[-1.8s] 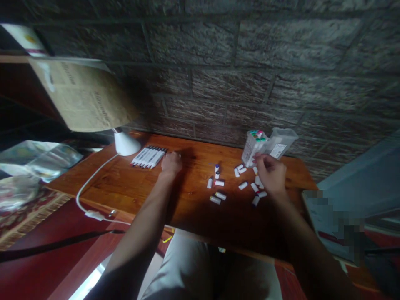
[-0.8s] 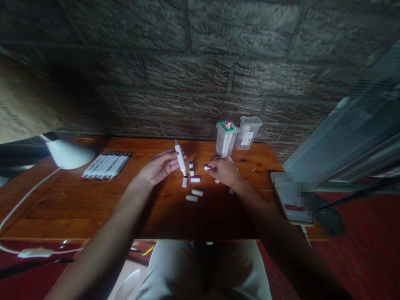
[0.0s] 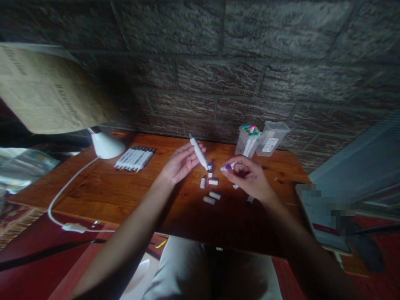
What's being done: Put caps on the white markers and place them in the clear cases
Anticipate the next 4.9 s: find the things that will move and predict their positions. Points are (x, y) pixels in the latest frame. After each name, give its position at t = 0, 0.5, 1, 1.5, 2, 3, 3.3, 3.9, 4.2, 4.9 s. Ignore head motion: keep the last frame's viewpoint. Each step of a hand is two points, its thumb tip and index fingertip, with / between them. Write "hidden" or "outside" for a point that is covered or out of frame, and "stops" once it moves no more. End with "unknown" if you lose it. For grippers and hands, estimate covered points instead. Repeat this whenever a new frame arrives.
white marker with purple tips: (199, 152) (200, 153) (198, 154) (199, 161) (209, 178) (199, 154) (198, 150) (204, 152) stops
white cap with purple end: (226, 167) (223, 169) (224, 170) (229, 164) (231, 161) (233, 160) (226, 163) (219, 163) (217, 166) (215, 168)
left hand: (195, 149)/(198, 144) (196, 150)/(196, 146) (198, 150)/(195, 148) (202, 159)/(199, 154) (214, 177)/(214, 169) (198, 148)/(198, 145) (195, 144)/(194, 141) (204, 151)/(203, 144) (204, 151)/(204, 146) (207, 151)/(209, 151)
right hand: (224, 173)/(225, 167) (222, 176)/(221, 167) (221, 176)/(224, 170) (229, 165)/(228, 163) (228, 165)/(225, 159) (229, 164)/(232, 159) (223, 167)/(223, 162) (219, 169)/(215, 167) (217, 171)/(212, 170) (214, 169)/(210, 172)

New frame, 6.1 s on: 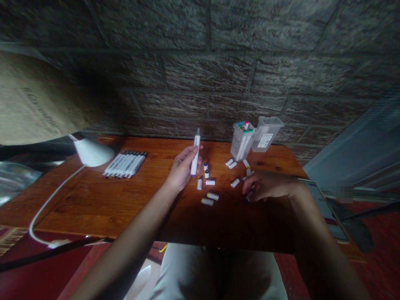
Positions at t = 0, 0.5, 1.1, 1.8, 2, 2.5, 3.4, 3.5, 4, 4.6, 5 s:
white marker with purple tips: (196, 153) (208, 154) (215, 165) (225, 178) (226, 180) (227, 179) (232, 159) (232, 159) (213, 163) (246, 149) (262, 117)
white cap with purple end: (194, 170) (198, 170) (203, 170) (210, 178) (211, 180) (213, 179) (214, 167) (215, 168) (197, 152) (228, 160) hidden
white cap with purple end: (249, 195) (241, 158) (233, 159) (244, 178) (245, 181) (244, 179) (251, 148) (252, 148) (230, 173) (264, 136) (276, 100)
left hand: (199, 149)/(202, 149) (210, 159)/(210, 157) (217, 171)/(217, 167) (224, 184)/(224, 178) (225, 186)/(226, 180) (227, 184)/(226, 178) (217, 170)/(218, 163) (217, 172)/(219, 165) (202, 152)/(200, 153) (222, 174)/(221, 169) (216, 167)/(218, 167)
right hand: (251, 201)/(244, 198) (244, 165)/(241, 159) (235, 163)/(234, 155) (250, 144)/(243, 167) (251, 143)/(246, 168) (246, 146)/(239, 168) (248, 148)/(250, 146) (249, 148)/(251, 145) (227, 173)/(227, 167) (261, 138)/(261, 136) (270, 102)/(275, 99)

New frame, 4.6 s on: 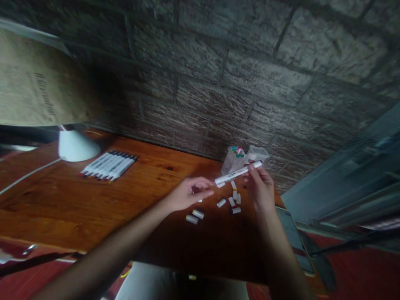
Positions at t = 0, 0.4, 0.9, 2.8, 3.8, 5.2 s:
white marker with purple tips: (238, 172) (254, 147) (236, 160) hidden hidden hidden
white cap with purple end: (256, 165) (268, 138) (241, 151) hidden hidden hidden
white marker with yellow tips: (124, 168) (124, 168) (124, 168) (144, 173) (192, 170) (200, 190)
white cap with yellow end: (198, 214) (198, 214) (198, 214) (198, 214) (199, 212) (219, 176)
left hand: (213, 193)/(213, 187) (209, 184)/(210, 185) (209, 184)/(211, 185) (149, 167)/(144, 170) (191, 169)/(190, 164) (202, 195)/(204, 185)
right hand: (252, 166)/(252, 163) (263, 137)/(266, 135) (239, 150)/(239, 154) (239, 170)/(237, 185) (204, 215)/(201, 217) (221, 183)/(218, 175)

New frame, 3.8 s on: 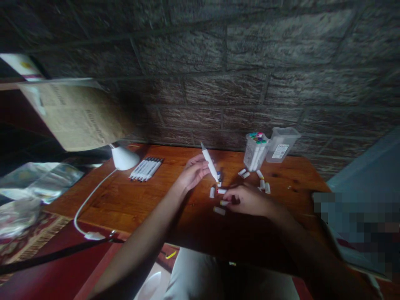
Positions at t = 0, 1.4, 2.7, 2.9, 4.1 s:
white marker with yellow tips: (210, 164) (222, 182) (225, 189) (228, 193) (225, 166)
white cap with yellow end: (225, 203) (237, 166) (236, 171) (237, 174) (238, 168)
left hand: (209, 163)/(208, 158) (222, 187)/(224, 177) (228, 194)/(230, 187) (232, 199)/(233, 191) (220, 165)/(227, 162)
right hand: (230, 206)/(227, 208) (240, 173)/(235, 165) (238, 173)/(234, 165) (237, 174)/(233, 168) (238, 165)/(241, 167)

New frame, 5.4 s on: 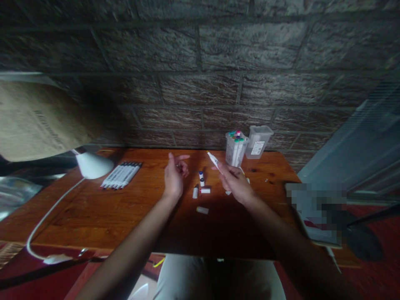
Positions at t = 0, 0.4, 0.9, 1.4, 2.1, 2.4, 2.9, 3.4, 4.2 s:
white marker with yellow tips: (217, 163) (219, 164) (209, 164) (192, 166) (207, 168) (211, 168) (210, 173) (221, 185) (211, 176)
white cap with yellow end: hidden hidden hidden (200, 179) (200, 176) (200, 175) (197, 177) (205, 187) (198, 178)
white cap with yellow end: (202, 210) (202, 210) (202, 210) (202, 210) (231, 154) (225, 160) (223, 170) (238, 183) (224, 174)
left hand: (171, 151)/(189, 157) (170, 151)/(188, 158) (205, 166)/(205, 167) (192, 158)/(191, 160) (209, 173)/(212, 175) (211, 176)/(212, 171) (209, 179)/(210, 171) (218, 191)/(223, 183) (212, 182)/(210, 175)
right hand: (219, 163)/(213, 170) (219, 162)/(219, 175) (215, 169)/(216, 168) (199, 210)/(203, 205) (234, 154)/(236, 152) (228, 159)/(227, 156) (225, 167)/(223, 169) (248, 148)/(245, 170) (223, 163)/(225, 176)

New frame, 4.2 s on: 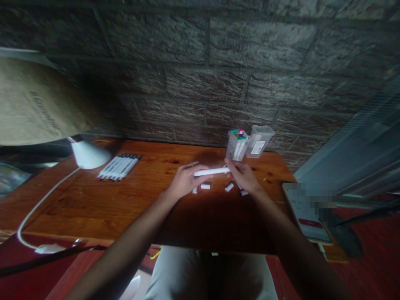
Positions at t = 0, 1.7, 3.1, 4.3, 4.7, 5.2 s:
white marker with yellow tips: (212, 172) (245, 151) (240, 144) hidden hidden hidden
white cap with yellow end: (199, 173) (247, 169) hidden hidden hidden hidden
white cap with yellow end: (225, 170) (240, 131) (245, 133) hidden hidden hidden
white dual-tip marker: (129, 167) (129, 167) (129, 167) (129, 167) (129, 167) (145, 165)
left hand: (213, 177)/(211, 171) (188, 160)/(191, 153) (190, 157)/(192, 154) (190, 157)/(192, 156) (189, 159)/(191, 157) (138, 161)/(138, 164)
right hand: (225, 159)/(226, 173) (242, 151)/(233, 152) (243, 132)/(242, 134) (260, 132)/(252, 140) (256, 147)/(252, 163) (254, 147)/(247, 161)

